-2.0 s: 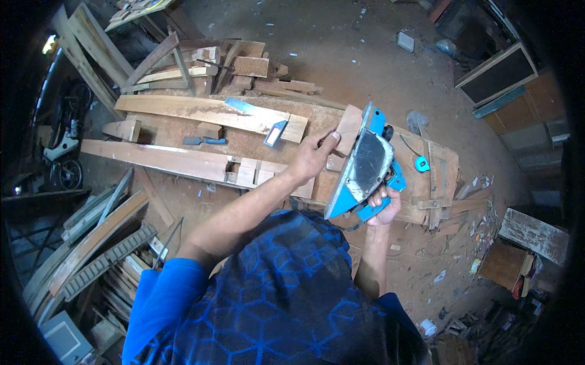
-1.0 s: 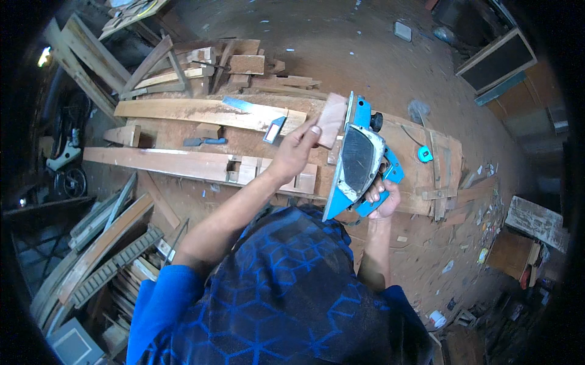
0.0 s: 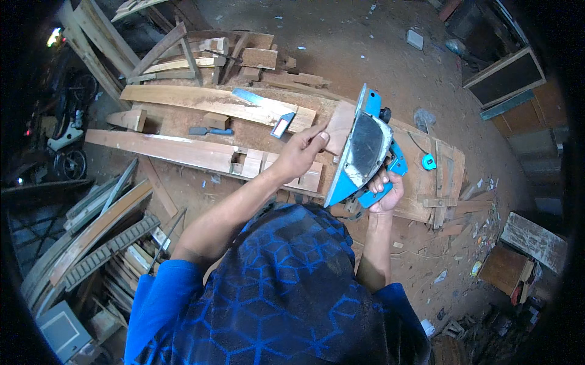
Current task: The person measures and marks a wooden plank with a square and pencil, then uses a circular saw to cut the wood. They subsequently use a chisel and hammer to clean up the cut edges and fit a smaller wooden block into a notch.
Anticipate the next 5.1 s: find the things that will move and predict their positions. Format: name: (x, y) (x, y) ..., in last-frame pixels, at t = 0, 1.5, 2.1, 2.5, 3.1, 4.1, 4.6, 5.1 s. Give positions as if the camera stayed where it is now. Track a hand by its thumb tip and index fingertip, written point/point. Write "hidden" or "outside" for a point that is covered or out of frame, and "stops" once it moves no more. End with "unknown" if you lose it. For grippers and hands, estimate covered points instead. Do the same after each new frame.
blue electric hand planer: (366, 151) (357, 141) (341, 150) (372, 162) (423, 177) (410, 175) stops
small reddish wooden block: (339, 128) (320, 139) (310, 131) (273, 179) (234, 176) (230, 157) (224, 152) (229, 154)
left hand: (328, 136)/(328, 122) (309, 145)/(313, 134) (301, 141)/(304, 134) (256, 178)/(272, 177) (226, 181)/(243, 178) (236, 176)/(237, 175) (246, 173)/(234, 158) (248, 171)/(233, 161)
right hand: (392, 172)/(387, 160) (384, 159)/(379, 150) (370, 163)/(364, 154) (386, 160)/(385, 152) (432, 194)/(429, 182) (245, 173)/(247, 153) (239, 170)/(241, 149) (344, 176)/(358, 168)

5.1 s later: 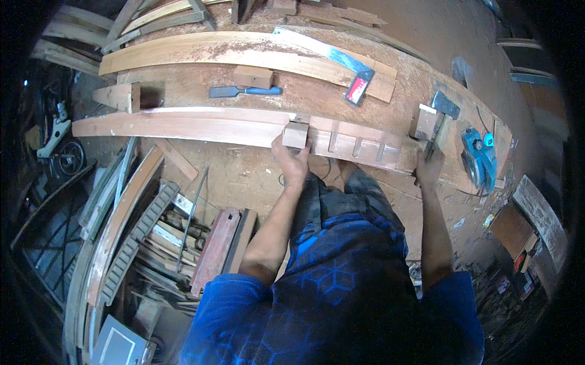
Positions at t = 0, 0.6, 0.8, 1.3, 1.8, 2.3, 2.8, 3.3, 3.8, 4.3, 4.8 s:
small reddish wooden block: (295, 135) (301, 133) (298, 131) (298, 127) (297, 125) (301, 129) (316, 128) (305, 125) stops
hatchet with wooden handle: (438, 128) (449, 137) (409, 149) (302, 153) (310, 163) (301, 173) (312, 152) (298, 175) (292, 151) (294, 149) (292, 157)
long notched wooden plank: (245, 127) (245, 127) (245, 127) (245, 127) (245, 127) (245, 127) (245, 127) (238, 126) (233, 121) stops
left hand: (309, 143)/(287, 131) (307, 142)/(284, 131) (308, 144)/(286, 132) (310, 143)/(288, 135) (305, 142)/(290, 133) (311, 142)/(284, 128) (305, 148)/(282, 125) (270, 148)/(277, 108) (264, 143)/(274, 104) stops
right hand: (418, 150)/(433, 141) (438, 154)/(439, 155) (394, 175)/(397, 167) (316, 179)/(325, 163) (325, 182)/(333, 166) (323, 193)/(331, 177) (330, 180)/(337, 166) (304, 197)/(319, 189) (290, 179)/(304, 176) stops

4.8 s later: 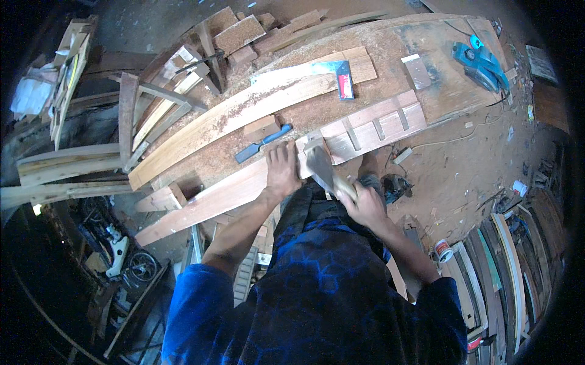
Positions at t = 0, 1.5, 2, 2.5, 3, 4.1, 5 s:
small reddish wooden block: (314, 145) (314, 145) (314, 145) (357, 135) (353, 135) (344, 135) (344, 135)
hatchet with wooden handle: (329, 174) (449, 95) (449, 95) (454, 100) (349, 192) (355, 171) (348, 172)
long notched wooden plank: (265, 172) (295, 160) (300, 157) (298, 159) (297, 156) (308, 154) (303, 156)
small wooden block with pale end: (416, 71) (417, 70) (399, 88) stops
left hand: (303, 177)/(290, 138) (289, 191)/(268, 151) (324, 167)/(310, 127) (347, 145)/(340, 125) (345, 146)/(340, 126) (329, 139)/(335, 114) (353, 116)/(344, 116)
right hand: (338, 191)/(350, 186) (411, 85)/(427, 74) (443, 125)/(461, 120) (452, 123)/(460, 124) (353, 196)/(359, 186) (352, 186)/(357, 177) (351, 174)/(360, 170)

